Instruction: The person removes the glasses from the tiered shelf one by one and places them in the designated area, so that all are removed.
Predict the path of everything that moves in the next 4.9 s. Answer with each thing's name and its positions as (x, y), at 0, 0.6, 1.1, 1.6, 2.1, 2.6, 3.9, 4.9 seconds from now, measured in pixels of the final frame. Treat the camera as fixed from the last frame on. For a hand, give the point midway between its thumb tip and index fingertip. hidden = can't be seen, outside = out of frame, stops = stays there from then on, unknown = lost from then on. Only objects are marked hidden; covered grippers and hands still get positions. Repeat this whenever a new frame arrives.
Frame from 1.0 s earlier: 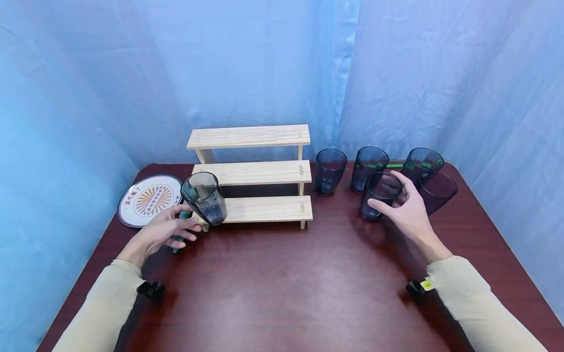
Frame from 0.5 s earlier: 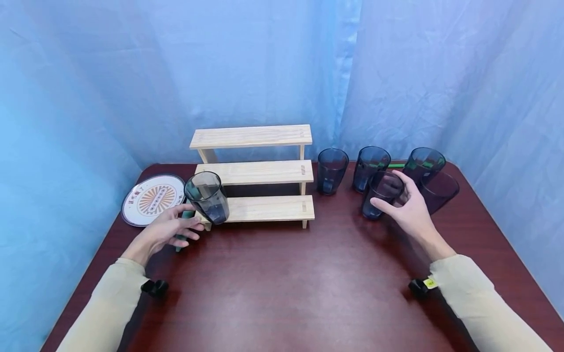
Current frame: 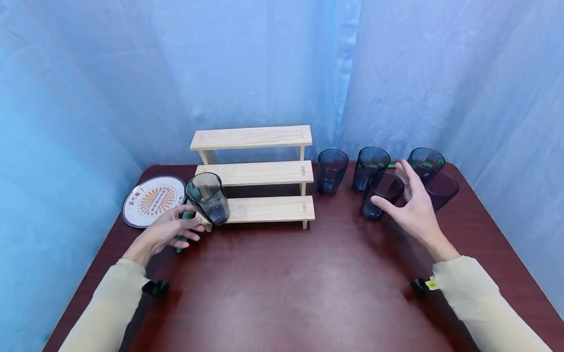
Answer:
smoky gray translucent glass: (209, 199) (209, 199) (209, 199) (209, 198) (209, 198) (208, 197) (335, 190) (336, 200)
right hand: (390, 179) (312, 180) (240, 189) (221, 189) (214, 193) (213, 192) (339, 185) (341, 194)

